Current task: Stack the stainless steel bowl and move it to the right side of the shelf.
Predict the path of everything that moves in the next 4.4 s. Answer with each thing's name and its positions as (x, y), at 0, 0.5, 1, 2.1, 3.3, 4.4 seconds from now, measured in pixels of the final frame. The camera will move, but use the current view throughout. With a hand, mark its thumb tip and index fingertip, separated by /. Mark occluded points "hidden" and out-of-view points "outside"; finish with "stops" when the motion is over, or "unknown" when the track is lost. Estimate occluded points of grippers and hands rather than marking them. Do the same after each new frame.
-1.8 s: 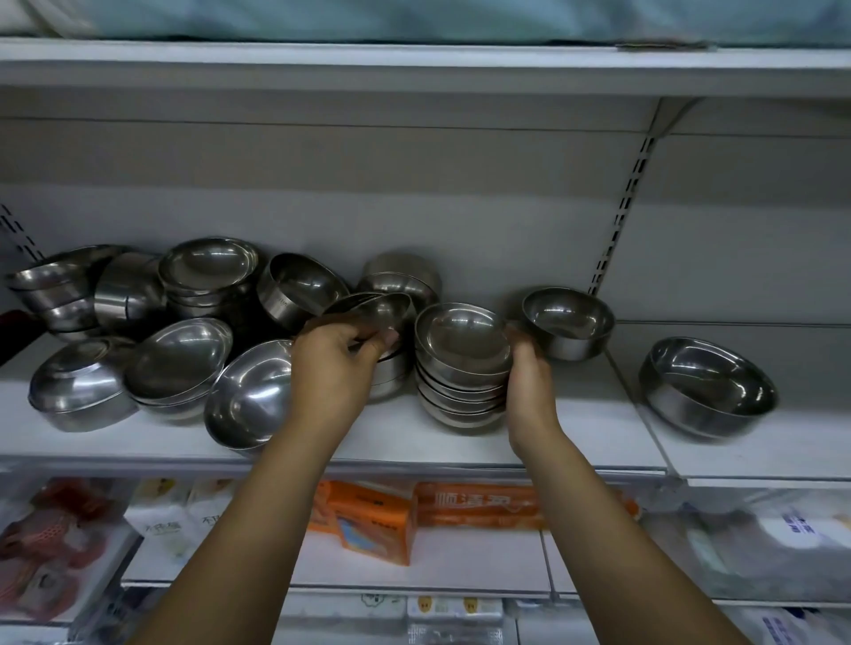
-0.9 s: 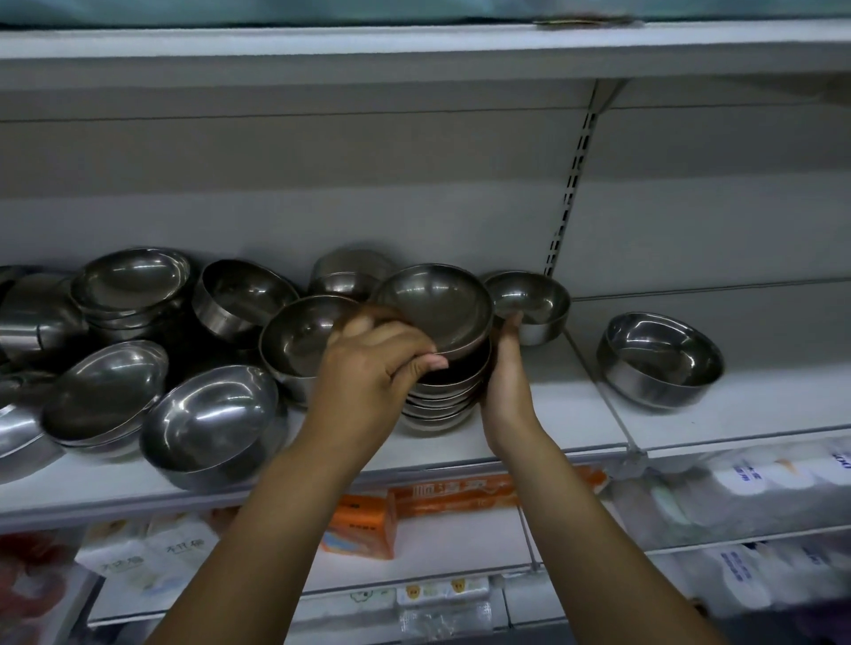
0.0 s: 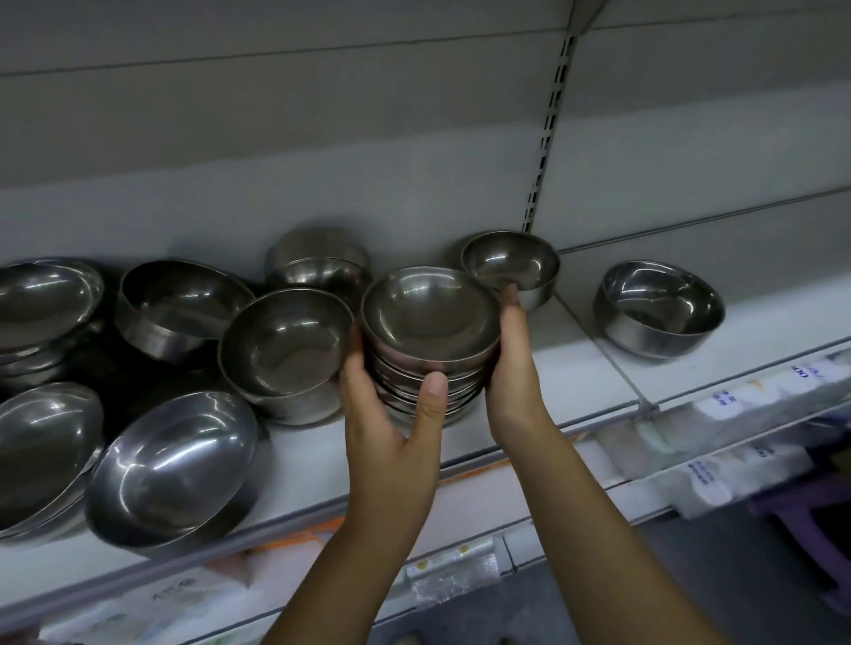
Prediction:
shallow steel bowl: (431, 318) (503, 304) (826, 318) outside outside outside
stack of shallow steel bowls: (428, 375) (480, 365) outside outside outside outside
left hand: (439, 370)/(368, 320) (479, 362)/(433, 297) (843, 370)/(751, 291) outside outside outside
right hand: (497, 293)/(448, 299) (596, 296)/(525, 283) outside outside outside outside

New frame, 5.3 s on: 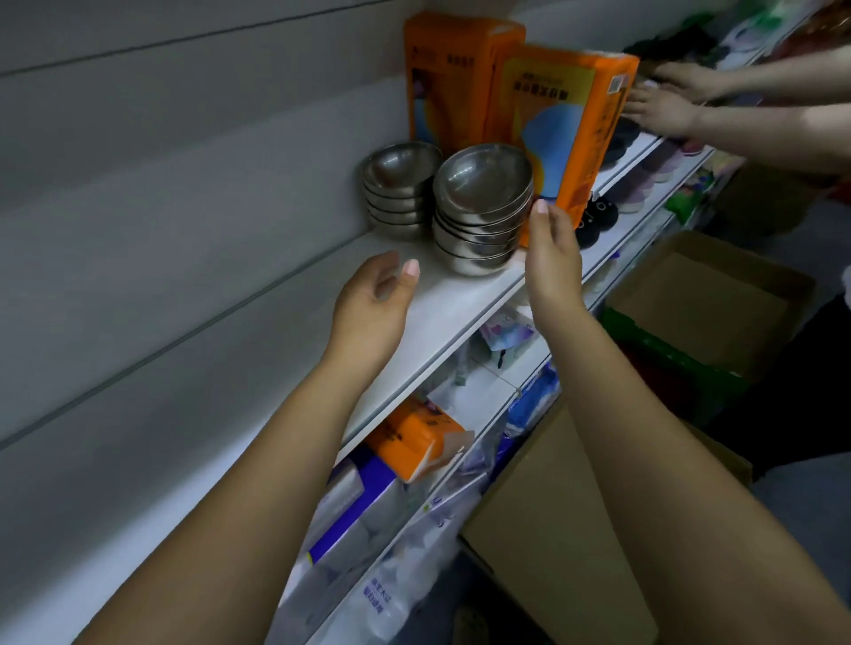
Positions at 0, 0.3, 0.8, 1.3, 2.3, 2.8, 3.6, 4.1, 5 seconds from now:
left hand: (411, 264)/(400, 255) (446, 207)/(438, 194) (465, 220)/(442, 195) (394, 282)/(366, 251) unknown
right hand: (541, 203)/(538, 199) (538, 166)/(528, 166) (534, 174)/(514, 179) (488, 239)/(502, 234) outside unknown

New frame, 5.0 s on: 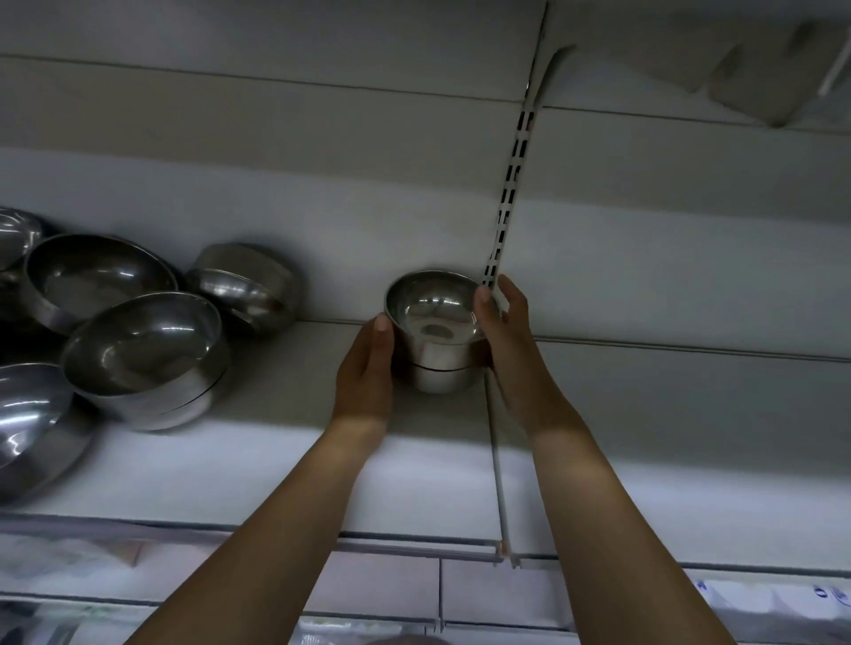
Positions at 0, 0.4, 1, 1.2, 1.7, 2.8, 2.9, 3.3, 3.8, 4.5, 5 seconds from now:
deep steel bowl: (436, 318) (406, 322) (281, 396) (285, 393) (283, 397) (291, 433) (291, 436) (290, 439) (290, 448) (281, 451) (244, 452)
deep steel bowl: (436, 376) (411, 386) (307, 462) (313, 458) (320, 459) (327, 457) (327, 457) (321, 459) (317, 464) (300, 471) (284, 472)
deep steel bowl: (246, 286) (246, 286) (246, 286) (246, 286) (246, 283) (265, 348) (263, 367) (270, 364) (267, 362) (282, 357) (289, 360)
left hand: (387, 314)/(404, 316) (346, 335)/(374, 353) (182, 390)/(231, 370) (202, 401)/(239, 373) (255, 415)/(222, 374) (331, 445)/(207, 375) (330, 447)/(210, 379) (328, 447)/(209, 379) (300, 445)/(196, 382) (182, 415)/(207, 387) (140, 396)/(131, 387)
right hand: (474, 288)/(490, 275) (429, 292)/(428, 292) (321, 307)/(319, 343) (306, 254)/(312, 292) (257, 282)/(272, 293) (325, 376)/(323, 355) (322, 393)/(319, 376) (329, 396)/(329, 379) (325, 410)/(325, 395) (340, 341)/(318, 336) (308, 382)/(327, 345)

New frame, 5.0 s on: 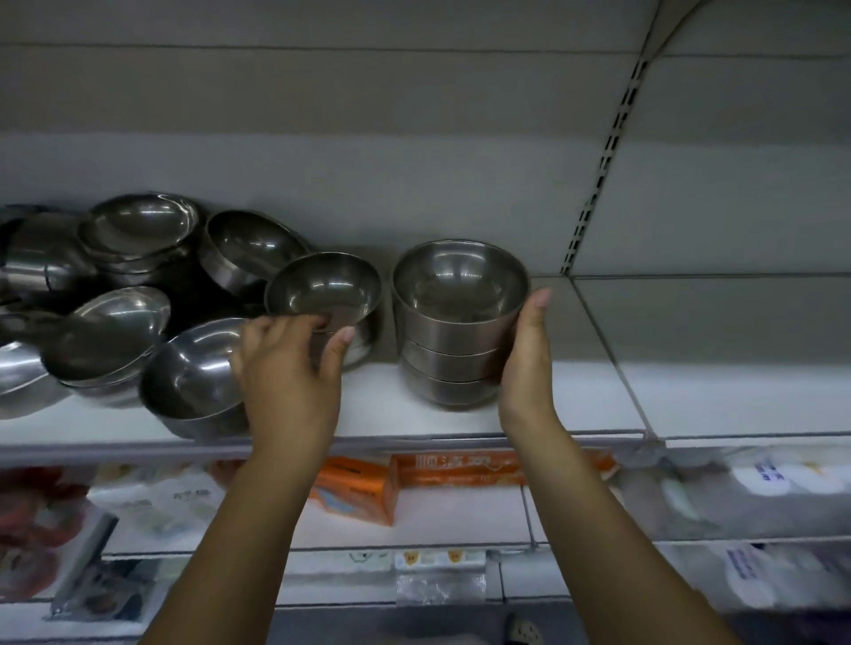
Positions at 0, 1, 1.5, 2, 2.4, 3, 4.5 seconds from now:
deep steel bowl: (456, 362) (459, 361) (619, 365) outside outside outside outside
deep steel bowl: (453, 392) (454, 392) (609, 395) outside outside outside outside
deep steel bowl: (460, 294) (463, 293) (638, 288) outside outside outside outside
left hand: (346, 331)/(327, 328) (413, 312)/(418, 291) (599, 308)/(561, 288) outside outside outside outside
right hand: (539, 288)/(489, 280) (536, 296)/(484, 284) (741, 297)/(653, 279) outside outside outside outside

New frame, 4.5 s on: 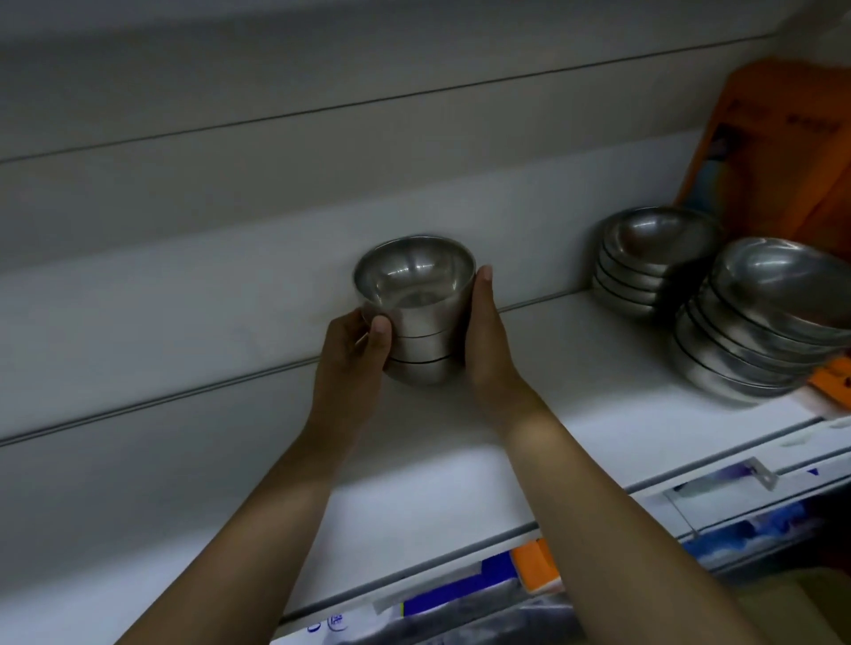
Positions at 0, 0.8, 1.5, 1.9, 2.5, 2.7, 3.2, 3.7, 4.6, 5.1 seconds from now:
left hand: (387, 311)/(380, 322) (297, 385)/(279, 347) outside unknown
right hand: (480, 266)/(440, 274) (438, 348)/(453, 331) outside outside outside outside unknown

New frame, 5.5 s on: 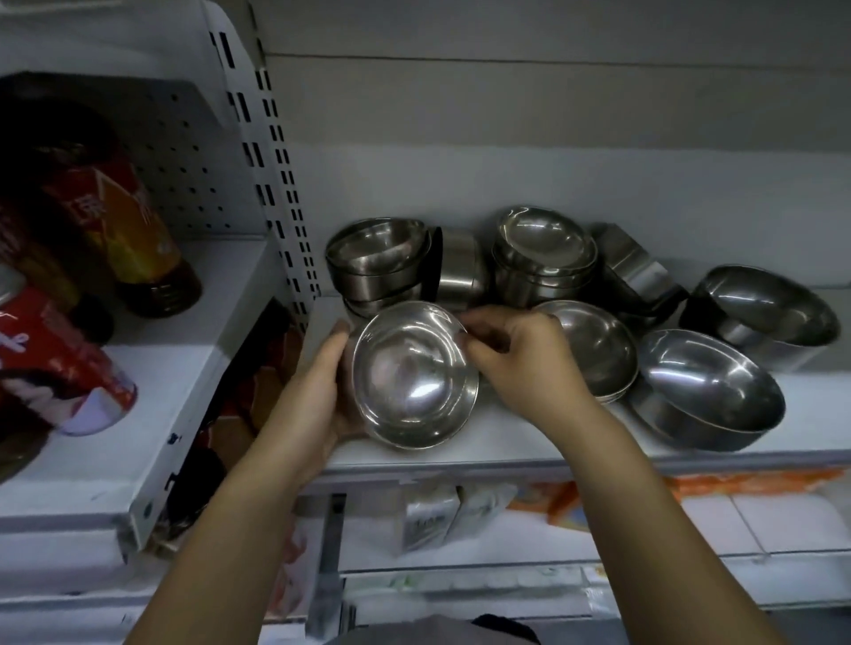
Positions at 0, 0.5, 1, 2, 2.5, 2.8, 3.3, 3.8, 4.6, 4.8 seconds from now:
deep steel bowl: (412, 375) (406, 382) (403, 380) (404, 379) (403, 381) (402, 381) (396, 421) (391, 426) (449, 428) (463, 428)
deep steel bowl: (456, 269) (456, 269) (451, 271) (449, 274) (463, 256) (464, 258) (392, 346) (395, 355) (449, 361) (463, 360)
left hand: (349, 324)/(390, 336) (354, 332)/(377, 328) (344, 336)/(369, 332) (340, 336)/(372, 332) (338, 335)/(373, 333) (335, 336)/(373, 333) (310, 327)/(366, 320) (323, 327)/(365, 322) (376, 348)/(397, 332) (400, 348)/(420, 335)
right hand: (463, 339)/(448, 324) (444, 346)/(447, 333) (430, 322)/(441, 230) (436, 320)/(435, 239) (452, 293)/(450, 191) (463, 291)/(465, 193) (398, 387)/(430, 308) (406, 407)/(442, 324) (598, 369)/(609, 352) (643, 396)/(659, 380)

